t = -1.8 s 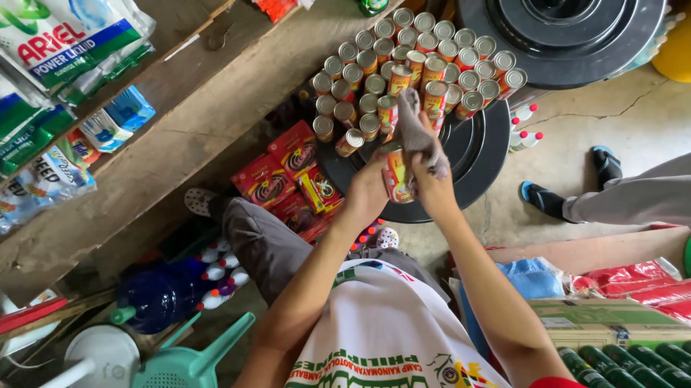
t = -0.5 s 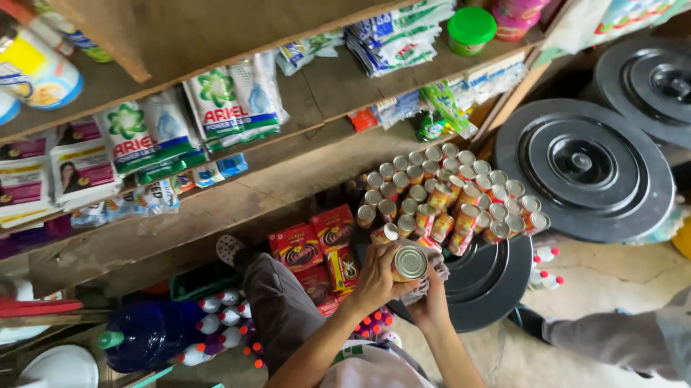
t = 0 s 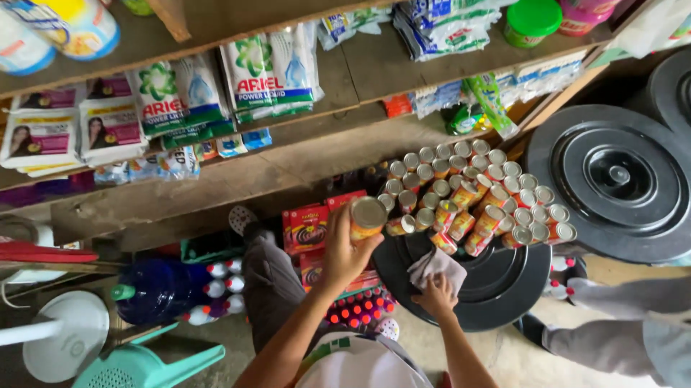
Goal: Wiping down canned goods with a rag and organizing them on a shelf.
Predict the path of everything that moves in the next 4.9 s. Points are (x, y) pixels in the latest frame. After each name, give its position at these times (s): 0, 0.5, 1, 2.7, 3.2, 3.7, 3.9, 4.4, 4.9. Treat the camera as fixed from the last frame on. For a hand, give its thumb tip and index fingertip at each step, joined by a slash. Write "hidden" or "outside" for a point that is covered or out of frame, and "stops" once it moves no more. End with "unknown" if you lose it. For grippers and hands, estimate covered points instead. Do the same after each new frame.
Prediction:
grey cloth rag: (436, 269) (455, 273) (455, 273) (455, 273) (455, 273) (455, 273) (455, 273) (440, 271) (436, 285)
red and yellow can: (367, 219) (339, 218) outside hidden hidden hidden hidden hidden hidden
red and yellow can: (401, 225) (401, 225) (401, 225) hidden hidden hidden hidden (426, 209) (417, 247)
left hand: (381, 235)/(355, 202) (357, 231)/(332, 200) (298, 282)/(276, 268) unknown
right hand: (413, 300)/(428, 273) (344, 247)/(349, 208) (273, 46)/outside outside outside (299, 90)/(294, 59) (411, 215)/(413, 206) (413, 291)/(439, 268) (438, 297)/(436, 294)

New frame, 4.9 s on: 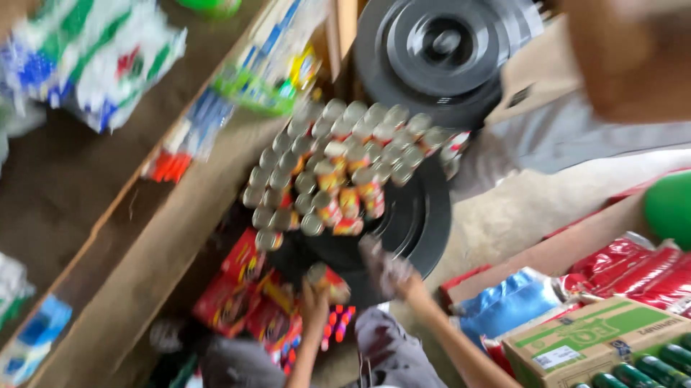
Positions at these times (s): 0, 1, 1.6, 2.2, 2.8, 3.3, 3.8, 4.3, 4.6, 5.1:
grey cloth rag: (383, 267) (324, 335) (335, 296) (340, 292) (313, 350) (313, 361) (317, 347) (347, 310) (335, 339) (342, 330)
red and yellow can: (328, 283) (287, 375) (279, 362) outside outside outside (297, 363) (297, 365) (298, 366) outside
left hand: (325, 288)/(318, 275) (304, 285)/(329, 262) (330, 295)/(336, 264) (340, 315)/(324, 281) (310, 334)/(308, 294) (325, 320)/(321, 288) (315, 294)/(328, 263) (343, 298)/(348, 272) (311, 286)/(352, 280) (316, 290)/(352, 294)
right hand: (392, 278)/(390, 273) (345, 366)/(316, 347) (334, 322)/(329, 284) (333, 323)/(335, 280) outside/(303, 376) outside/(311, 378) (333, 384)/(312, 362) (352, 348)/(343, 306) (345, 374)/(329, 357) (347, 363)/(339, 338)

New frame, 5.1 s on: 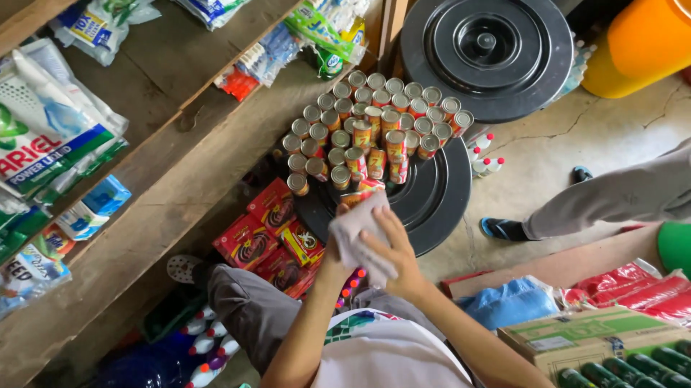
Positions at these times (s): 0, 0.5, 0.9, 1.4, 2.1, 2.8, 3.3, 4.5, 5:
grey cloth rag: (362, 236) (365, 220) (384, 213) (386, 219) (387, 184) (379, 213) (368, 234) (342, 230) (355, 247)
red and yellow can: (354, 200) hidden hidden hidden (392, 222) (344, 200) (337, 200) hidden (336, 208)
left hand: (342, 208)/(374, 210) (358, 234)/(360, 216) (383, 236)/(371, 208) (380, 220)/(373, 192) (400, 242)/(383, 203) (325, 203)/(348, 204) (314, 204)/(341, 198) (359, 235)/(346, 207) (315, 212)/(328, 201)
right hand: (362, 265)/(361, 236) (362, 251)/(367, 216) (389, 241)/(384, 208) (385, 244)/(384, 216) (401, 183)/(390, 183) (383, 231)/(380, 207) (376, 253)/(370, 228) (341, 251)/(340, 216) (348, 268)/(353, 233)

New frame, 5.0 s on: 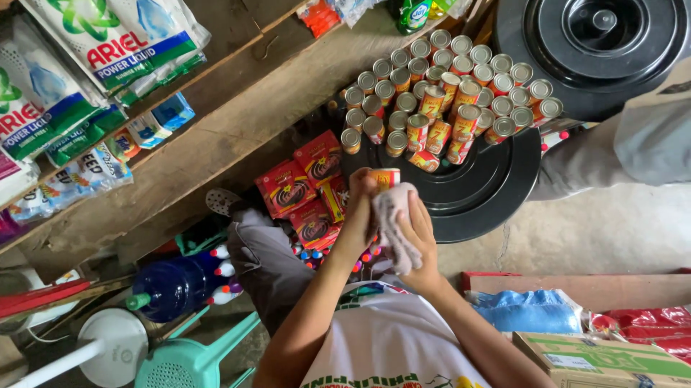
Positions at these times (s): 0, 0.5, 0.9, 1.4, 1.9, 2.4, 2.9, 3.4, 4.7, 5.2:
grey cloth rag: (396, 224) (386, 220) (397, 205) (401, 197) (406, 211) (426, 192) (424, 200) stops
red and yellow can: (383, 180) (374, 184) (377, 195) (377, 196) (357, 198) (353, 202) (342, 201) (223, 111) outside outside
left hand: (362, 179)/(376, 172) (394, 221)/(376, 181) (360, 185)/(394, 181) (356, 184)/(386, 178) (332, 188)/(358, 182) (334, 189)/(362, 185) (319, 192)/(343, 189) (261, 224)/(241, 225) unknown
right hand: (385, 243)/(400, 210) (377, 246)/(385, 211) (390, 218)/(400, 184) (398, 207)/(403, 183) (408, 223)/(411, 199) (402, 218)/(410, 190) (352, 214)/(344, 202) (243, 149)/(221, 105) outside outside

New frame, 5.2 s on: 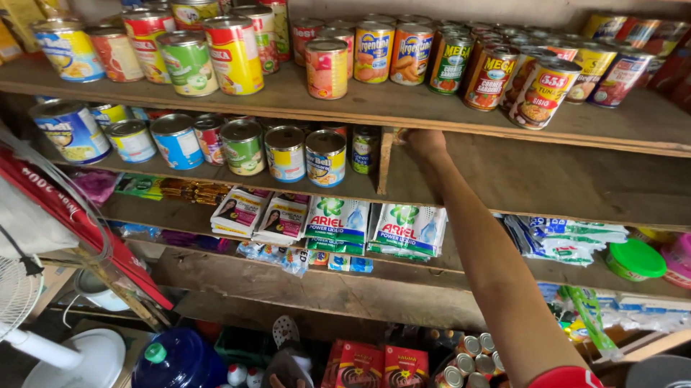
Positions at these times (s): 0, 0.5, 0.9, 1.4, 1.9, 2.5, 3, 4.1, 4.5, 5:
red and yellow can: (449, 378) (449, 378) (449, 378) (449, 378) (449, 378) outside outside outside hidden hidden
right hand: (410, 142)/(410, 138) (436, 189)/(441, 186) outside outside outside outside outside outside outside outside

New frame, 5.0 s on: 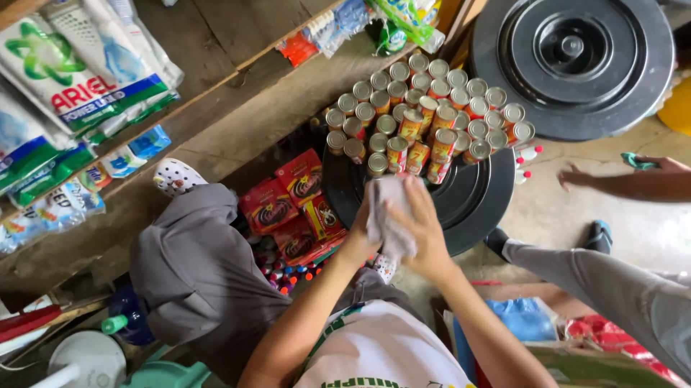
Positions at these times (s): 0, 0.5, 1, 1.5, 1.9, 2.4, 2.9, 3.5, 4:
grey cloth rag: (390, 218) (382, 213) (368, 224) (368, 226) (393, 201) (367, 209) (358, 218) (373, 220) (386, 219)
red and yellow can: hidden hidden (372, 180) (367, 175) (363, 189) (346, 178) (354, 157) (360, 169) (370, 181)
left hand: (393, 212)/(398, 186) (381, 207)/(384, 185) (365, 185)/(390, 179) (357, 185)/(369, 170) (354, 191)/(370, 178) (340, 196)/(365, 182) (359, 208)/(349, 173) (347, 184)/(356, 166) (354, 182)/(360, 167)
right hand: (393, 245)/(387, 203) (376, 237)/(377, 197) (365, 256)/(358, 217) (368, 248)/(375, 206) (377, 223)/(392, 186) (359, 239)/(376, 187) (350, 249)/(356, 205) (363, 248)/(372, 206) (377, 233)/(394, 191)

